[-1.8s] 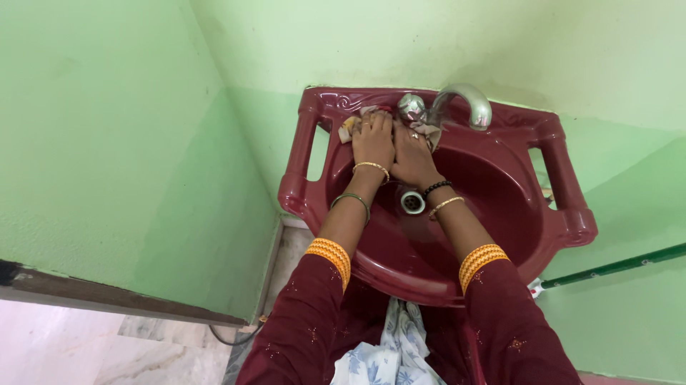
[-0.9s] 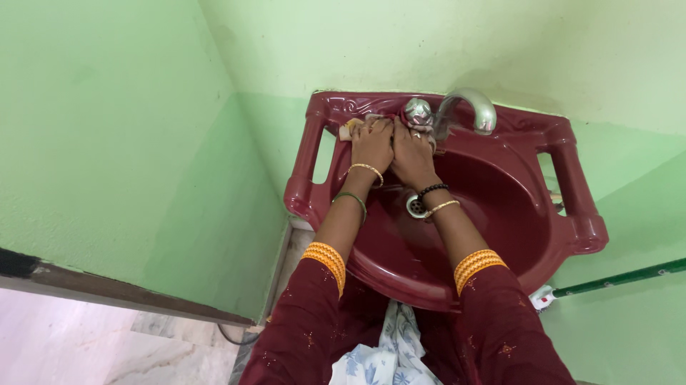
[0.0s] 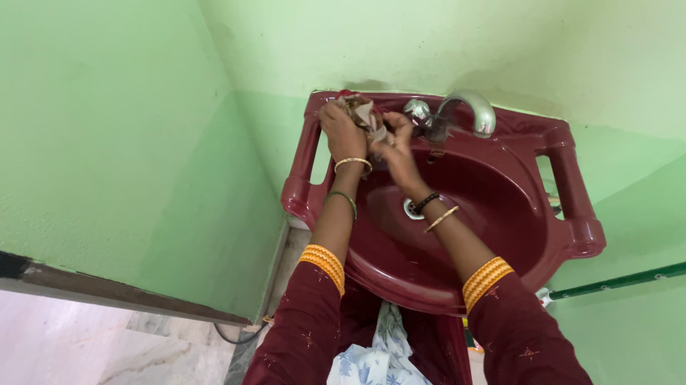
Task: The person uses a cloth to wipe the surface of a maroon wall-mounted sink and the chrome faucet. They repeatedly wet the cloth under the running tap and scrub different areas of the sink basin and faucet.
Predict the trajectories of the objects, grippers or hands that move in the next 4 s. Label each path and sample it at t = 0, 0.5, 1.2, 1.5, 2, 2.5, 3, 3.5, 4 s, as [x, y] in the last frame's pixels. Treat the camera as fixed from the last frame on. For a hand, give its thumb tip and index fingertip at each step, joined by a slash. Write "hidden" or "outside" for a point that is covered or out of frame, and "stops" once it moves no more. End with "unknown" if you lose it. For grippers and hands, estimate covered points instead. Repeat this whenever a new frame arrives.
beige and red cloth: [366, 119] [349, 114] [357, 113] [357, 108] [362, 118] [362, 129] [336, 173] [326, 228] [368, 247]
left hand: [351, 119]/[338, 102] [348, 121]/[338, 105] [358, 122]/[354, 116] [358, 125]/[349, 102] [360, 133]/[355, 115] [361, 146]/[355, 130] [342, 199]/[339, 192] [316, 253]/[326, 232] [352, 283]/[363, 267]
right hand: [376, 142]/[389, 114] [350, 163]/[346, 140] [365, 135]/[376, 122] [360, 140]/[358, 105] [361, 142]/[362, 114] [368, 145]/[364, 130] [343, 179]/[339, 174] [320, 232]/[322, 207] [366, 280]/[373, 250]

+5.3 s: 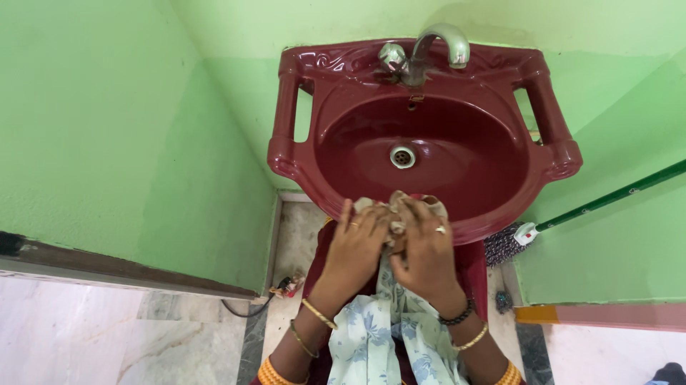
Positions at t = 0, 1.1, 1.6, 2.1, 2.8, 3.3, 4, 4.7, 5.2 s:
beige and red cloth: [397, 212] [384, 219] [387, 221] [455, 218] [454, 214] [356, 214] [345, 214] [366, 219] [409, 228]
left hand: [380, 237]/[387, 214] [365, 231]/[375, 209] [371, 235]/[381, 213] [439, 239]/[442, 214] [428, 235]/[436, 212] [343, 223]/[354, 198] [332, 222]/[339, 197] [353, 237]/[361, 209] [394, 243]/[398, 216]
right hand: [398, 248]/[406, 203] [379, 242]/[392, 203] [383, 248]/[397, 209] [450, 236]/[453, 212] [446, 234]/[450, 207] [358, 231]/[369, 197] [347, 235]/[357, 199] [370, 244]/[378, 211] [405, 251]/[414, 219]

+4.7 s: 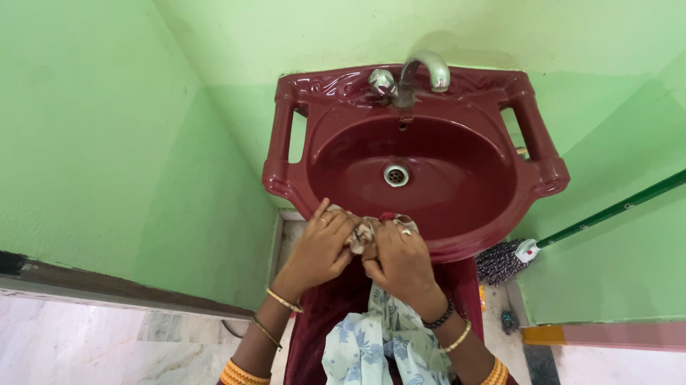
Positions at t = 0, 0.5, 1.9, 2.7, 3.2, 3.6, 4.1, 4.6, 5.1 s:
beige and red cloth: [364, 230] [406, 237] [476, 224] [399, 233] [372, 222] [412, 217] [407, 183] [390, 166] [394, 173]
left hand: [352, 248]/[359, 220] [393, 253]/[395, 226] [456, 247]/[460, 219] [378, 242]/[389, 219] [361, 214]/[361, 210] [403, 230]/[401, 226] [404, 195]/[399, 167] [365, 161]/[371, 154] [387, 195]/[393, 168]
right hand: [369, 254]/[376, 222] [403, 260]/[411, 228] [473, 241]/[476, 221] [396, 259]/[409, 226] [377, 237]/[383, 226] [415, 221]/[417, 221] [421, 203]/[408, 171] [393, 197]/[379, 172] [397, 194]/[398, 161]

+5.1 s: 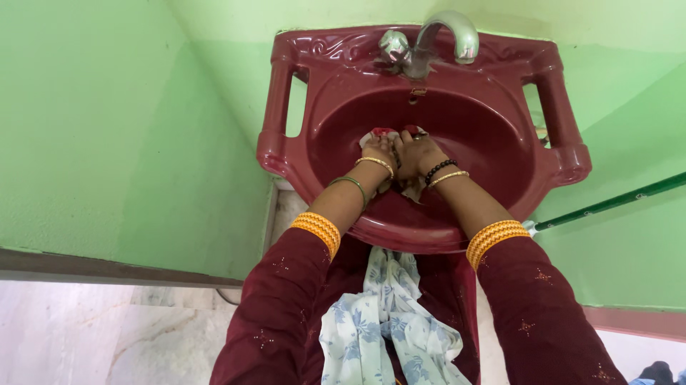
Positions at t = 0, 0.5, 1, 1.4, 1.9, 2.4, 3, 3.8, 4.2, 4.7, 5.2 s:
beige and red cloth: [393, 153] [397, 168] [391, 166] [393, 160] [396, 175] [399, 171] [393, 168] [401, 165] [398, 174] [391, 162] [401, 176]
left hand: [385, 177]/[393, 146] [380, 193]/[395, 161] [393, 180]/[387, 153] [379, 183]/[391, 157] [390, 181]/[391, 167] [391, 181]/[391, 161] [388, 183]/[388, 162] [395, 177]/[398, 149] [395, 183]/[394, 156] [392, 178]/[387, 163] [397, 193]/[396, 180]
right hand: [396, 177]/[399, 140] [403, 180]/[400, 160] [402, 176]/[387, 152] [394, 173]/[398, 144] [399, 173]/[402, 161] [403, 172]/[396, 158] [400, 179]/[395, 156] [407, 165]/[416, 149] [401, 176]/[405, 169] [395, 171]/[391, 150] [405, 170]/[399, 166]

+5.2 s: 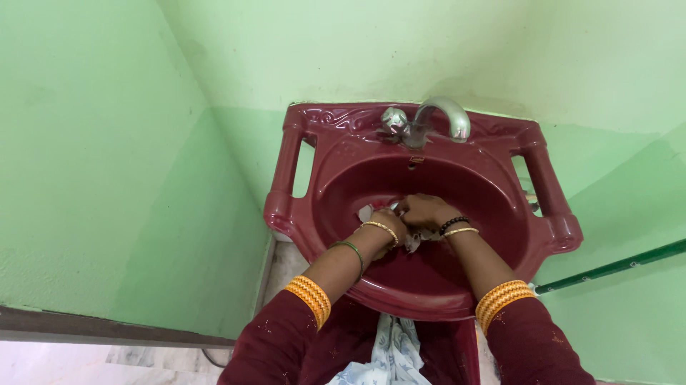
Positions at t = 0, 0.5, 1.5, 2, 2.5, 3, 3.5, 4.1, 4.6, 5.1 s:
beige and red cloth: [401, 225] [395, 213] [392, 144] [358, 129] [351, 104] [339, 112] [375, 132] [415, 147] [402, 143] [359, 140]
left hand: [397, 241]/[396, 228] [406, 237]/[401, 210] [367, 151]/[366, 134] [344, 135]/[337, 110] [355, 129]/[344, 114] [351, 131]/[338, 115] [370, 142]/[367, 135] [394, 172]/[399, 137] [399, 154]/[382, 131] [363, 155]/[350, 133]
right hand: [405, 220]/[400, 215] [410, 213]/[415, 206] [405, 164]/[396, 157] [343, 161]/[344, 130] [342, 133]/[355, 111] [342, 133]/[343, 109] [376, 158]/[373, 143] [434, 146]/[464, 125] [416, 147]/[424, 114] [375, 160]/[371, 141]

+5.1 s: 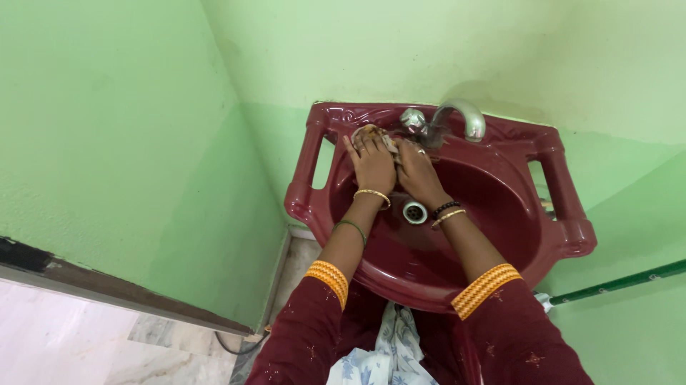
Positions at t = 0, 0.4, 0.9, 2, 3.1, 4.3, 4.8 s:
beige and red cloth: [381, 140] [371, 136] [372, 138] [371, 135] [339, 201] [435, 294] [522, 274]
left hand: [383, 155]/[371, 133] [374, 152]/[368, 130] [387, 155]/[361, 132] [374, 148]/[366, 130] [338, 216]/[336, 206] [419, 342]/[425, 297] [509, 287]/[506, 272]
right hand: [395, 160]/[393, 141] [380, 164]/[391, 135] [389, 172]/[394, 138] [382, 164]/[386, 135] [345, 208]/[334, 183] [426, 314]/[442, 283] [531, 299]/[530, 263]

